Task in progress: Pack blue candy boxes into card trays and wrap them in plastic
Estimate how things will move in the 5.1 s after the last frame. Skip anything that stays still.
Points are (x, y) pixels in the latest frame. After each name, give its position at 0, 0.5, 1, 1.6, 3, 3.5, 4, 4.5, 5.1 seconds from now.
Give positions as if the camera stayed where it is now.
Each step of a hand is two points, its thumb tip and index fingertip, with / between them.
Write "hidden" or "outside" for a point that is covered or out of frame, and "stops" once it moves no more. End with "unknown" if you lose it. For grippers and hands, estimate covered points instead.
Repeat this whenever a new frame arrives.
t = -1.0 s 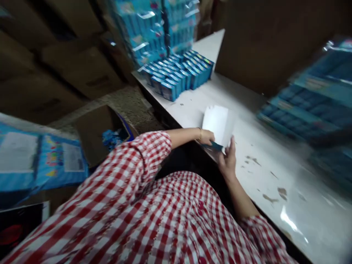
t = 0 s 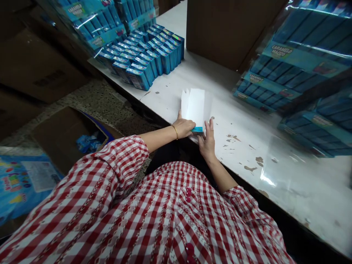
blue and white card tray: (196, 111) (196, 109) (188, 115) (187, 127) (189, 140) (188, 142) (195, 126) (196, 116) (195, 119)
left hand: (193, 134)/(194, 128) (192, 129)/(192, 132) (194, 143)/(188, 140) (179, 113)/(177, 105) (188, 118)/(186, 118) (188, 119)/(187, 120) (189, 126)/(191, 116) (186, 129)/(189, 119) (189, 128)/(184, 125)

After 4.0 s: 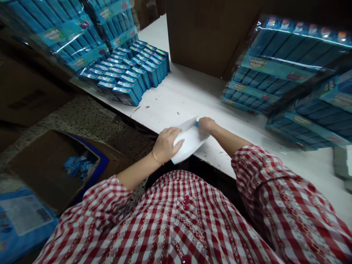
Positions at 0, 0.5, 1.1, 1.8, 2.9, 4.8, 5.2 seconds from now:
blue and white card tray: (189, 139) (188, 129) (188, 132) (188, 136) (182, 120) (184, 129) (184, 129)
bunch of four blue candy boxes: hidden hidden hidden hidden hidden (150, 86) (186, 102)
left hand: (183, 141)/(184, 130) (181, 141)/(182, 130) (184, 140)/(178, 137) unknown
right hand: (198, 130)/(197, 128) (196, 136)/(198, 128) (193, 138)/(195, 134) (198, 132)/(197, 128) (188, 119)/(195, 108) (164, 80)/(162, 73) (200, 99)/(197, 92)

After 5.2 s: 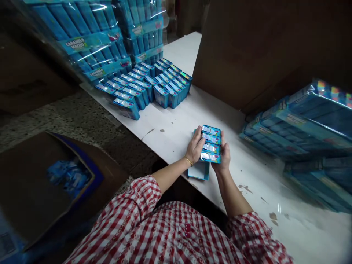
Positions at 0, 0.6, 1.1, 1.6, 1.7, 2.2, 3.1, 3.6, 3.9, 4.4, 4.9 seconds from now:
blue and white card tray: (199, 165) (199, 165) (199, 165) (199, 165) (199, 165) (199, 165) (194, 155) (196, 154) (206, 166) stops
bunch of four blue candy boxes: (211, 144) (200, 144) (200, 144) (200, 144) (200, 144) (200, 144) (205, 139) (201, 139) (215, 151) stops
pair of blue candy boxes: (161, 95) (161, 95) (162, 93) (163, 100) (163, 106) (165, 107) (193, 159) (192, 160) (202, 175) (214, 184) (214, 184)
clear plastic bag: hidden hidden hidden hidden hidden hidden hidden (322, 236) (309, 230) (339, 215) (257, 187)
left hand: (204, 138)/(202, 126) (169, 111)/(164, 105) (154, 91)/(155, 90) (154, 95)/(155, 91) (156, 97)/(157, 91) (170, 112)/(161, 96) (185, 173)/(188, 165) (205, 144)/(204, 140) (219, 162)/(215, 154) (269, 239)/(257, 193) (235, 192)/(235, 175)
right hand: (227, 142)/(222, 130) (179, 105)/(188, 88) (159, 97)/(167, 88) (164, 107)/(162, 96) (166, 111)/(160, 98) (164, 112)/(160, 93) (192, 175)/(194, 153) (268, 214)/(265, 201) (283, 233)/(286, 229) (279, 205)/(272, 204) (239, 179)/(235, 173)

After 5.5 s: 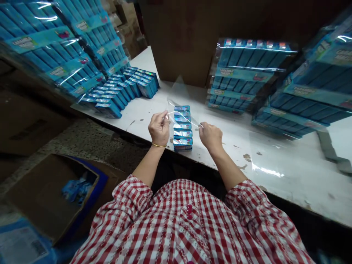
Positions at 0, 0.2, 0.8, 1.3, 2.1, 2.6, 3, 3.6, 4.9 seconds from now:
blue and white card tray: (183, 135) (183, 135) (183, 135) (183, 135) (181, 152) (182, 150) (182, 149) (183, 151) (181, 139)
bunch of four blue candy boxes: (182, 120) (182, 120) (182, 120) (182, 120) (181, 136) (182, 135) (182, 134) (182, 136) (181, 126)
pair of blue candy boxes: (183, 139) (183, 139) (183, 139) (183, 139) (181, 159) (182, 158) (181, 158) (182, 161) (177, 148)
clear plastic bag: (182, 104) (184, 117) (181, 97) (177, 77) (183, 111) (182, 114) (182, 114) (184, 120) (181, 134)
left hand: (168, 117)/(169, 112) (170, 122)/(170, 119) (164, 103)/(167, 106) (166, 99)/(166, 97) (172, 122)/(170, 119) (172, 125)/(172, 125) (173, 119)/(172, 119) (172, 130)/(170, 133) (164, 152)/(165, 158)
right hand: (200, 127)/(199, 126) (202, 118)/(201, 119) (197, 99)/(195, 101) (192, 96)/(192, 95) (192, 120)/(188, 124) (192, 125)/(191, 126) (193, 118)/(192, 122) (192, 133)/(193, 137) (190, 156)/(189, 161)

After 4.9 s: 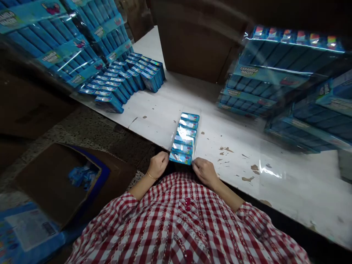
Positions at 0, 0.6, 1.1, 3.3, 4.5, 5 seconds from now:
blue and white card tray: (185, 142) (184, 135) (184, 135) (282, 29) stops
bunch of four blue candy boxes: (187, 129) (185, 124) (184, 124) outside stops
pair of blue candy boxes: (181, 153) (180, 145) (180, 144) outside stops
clear plastic bag: (185, 137) (185, 131) (184, 132) (290, 13) stops
white card tray blank: hidden hidden hidden outside outside (231, 150)
white card tray blank: hidden hidden hidden hidden outside (233, 152)
left hand: (167, 158)/(168, 163) (173, 157)/(175, 159) (173, 157)/(173, 162) unknown
right hand: (194, 164)/(193, 168) (176, 164)/(172, 161) (176, 167)/(174, 170) outside outside (224, 171)/(220, 169)

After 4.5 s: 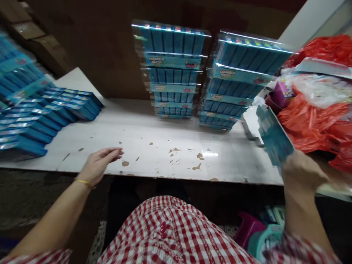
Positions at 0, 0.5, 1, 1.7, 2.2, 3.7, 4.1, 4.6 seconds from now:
white card tray blank: (274, 136) (168, 148) (137, 146) (115, 153) (117, 155) (110, 144) stops
white card tray blank: (276, 139) (178, 149) (179, 144) stops
left hand: (122, 151)/(121, 150) (140, 178)/(143, 174) (129, 178)/(117, 160) (105, 178)/(111, 176) (108, 175)/(108, 179) (121, 161)/(123, 164) (119, 162)/(123, 155) (121, 165)/(125, 164)
right hand: (283, 157)/(273, 150) (168, 168)/(167, 168) (129, 164)/(133, 164) (129, 180)/(125, 177) (139, 180)/(130, 170) (127, 160)/(120, 152) (128, 160)/(121, 154) (131, 158)/(123, 156)

